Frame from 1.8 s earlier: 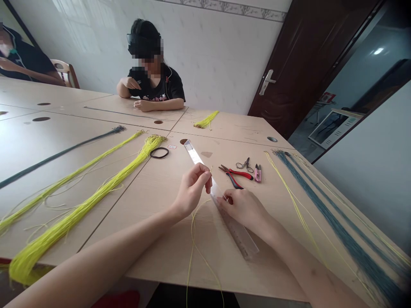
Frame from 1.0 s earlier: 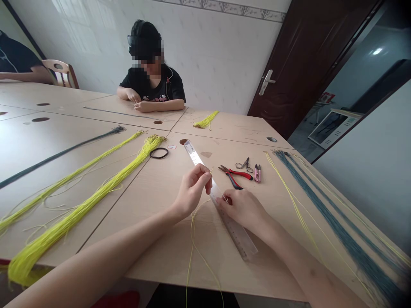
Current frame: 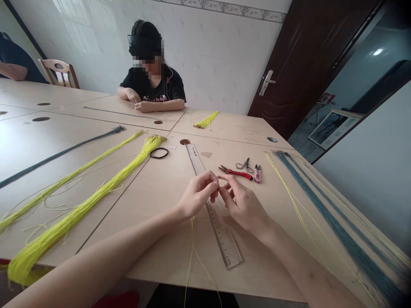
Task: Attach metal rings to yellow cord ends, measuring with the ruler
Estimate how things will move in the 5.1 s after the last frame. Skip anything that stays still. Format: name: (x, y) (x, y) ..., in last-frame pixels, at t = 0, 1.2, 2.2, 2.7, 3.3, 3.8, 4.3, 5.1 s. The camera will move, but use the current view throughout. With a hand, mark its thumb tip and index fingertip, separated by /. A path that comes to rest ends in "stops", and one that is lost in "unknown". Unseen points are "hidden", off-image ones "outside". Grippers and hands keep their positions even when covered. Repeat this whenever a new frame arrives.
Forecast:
single yellow cord with metal ring: (193, 235) (196, 235) (216, 250) (191, 251) (198, 241) (207, 228) (210, 234) (205, 236)
right hand: (221, 187)/(217, 178) (225, 185)/(225, 191) (228, 180)/(228, 186) (223, 185)/(223, 191) (221, 189)/(221, 195) (225, 188)/(223, 194) (223, 192)/(221, 197) (222, 201)/(221, 201)

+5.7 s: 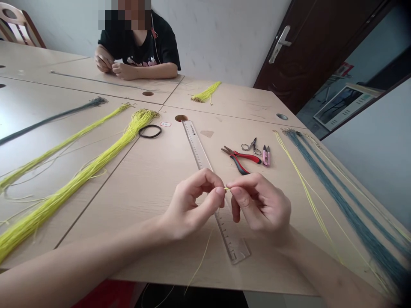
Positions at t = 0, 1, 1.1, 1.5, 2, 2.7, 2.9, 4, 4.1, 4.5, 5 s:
single yellow cord with metal ring: (207, 244) (208, 246) (208, 246) (209, 250) (211, 251) (211, 253) (211, 256) (192, 267) stops
left hand: (223, 187)/(221, 197) (225, 197)/(222, 204) (224, 197)/(221, 204) (225, 198)/(222, 205) (225, 198)/(224, 205) (224, 201)/(223, 207) (224, 206)/(224, 214) (223, 218)/(219, 225) stops
right hand: (233, 194)/(230, 193) (233, 187)/(239, 199) (231, 189)/(240, 199) (230, 195)/(238, 202) (242, 188)/(237, 206) (232, 199)/(240, 213) (233, 205)/(242, 220) (231, 212)/(238, 224) stops

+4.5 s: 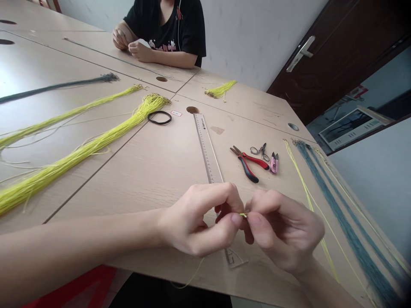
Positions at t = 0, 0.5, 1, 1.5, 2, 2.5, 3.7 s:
single yellow cord with metal ring: (197, 269) (197, 269) (197, 269) (200, 267) (201, 267) (200, 269) (258, 206)
left hand: (235, 221)/(233, 228) (235, 221)/(231, 228) (233, 219)/(233, 228) (239, 218)/(238, 227) (239, 216)/(237, 231) (237, 221)/(236, 230) (232, 262)/(218, 265)
right hand: (244, 217)/(253, 232) (243, 217)/(252, 232) (245, 216)/(253, 231) (262, 210)/(249, 222) (248, 212)/(248, 215) (243, 213)/(246, 209) (280, 151)/(281, 157)

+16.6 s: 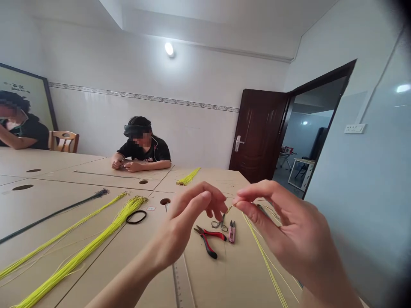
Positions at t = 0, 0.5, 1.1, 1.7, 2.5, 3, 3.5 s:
single yellow cord with metal ring: (227, 214) (208, 261) (207, 218) (208, 213) (211, 215) (214, 223) (217, 225)
left hand: (213, 192)/(224, 209) (216, 220)/(217, 234) (199, 225)/(198, 236) (201, 219)/(201, 229) (199, 223)/(203, 232) (202, 228)/(206, 238) (205, 234)/(207, 246)
right hand: (242, 204)/(241, 202) (226, 213)/(220, 212) (212, 217)/(215, 214) (209, 221)/(204, 217) (209, 214)/(209, 219) (215, 221)/(213, 227) (219, 227)/(216, 235)

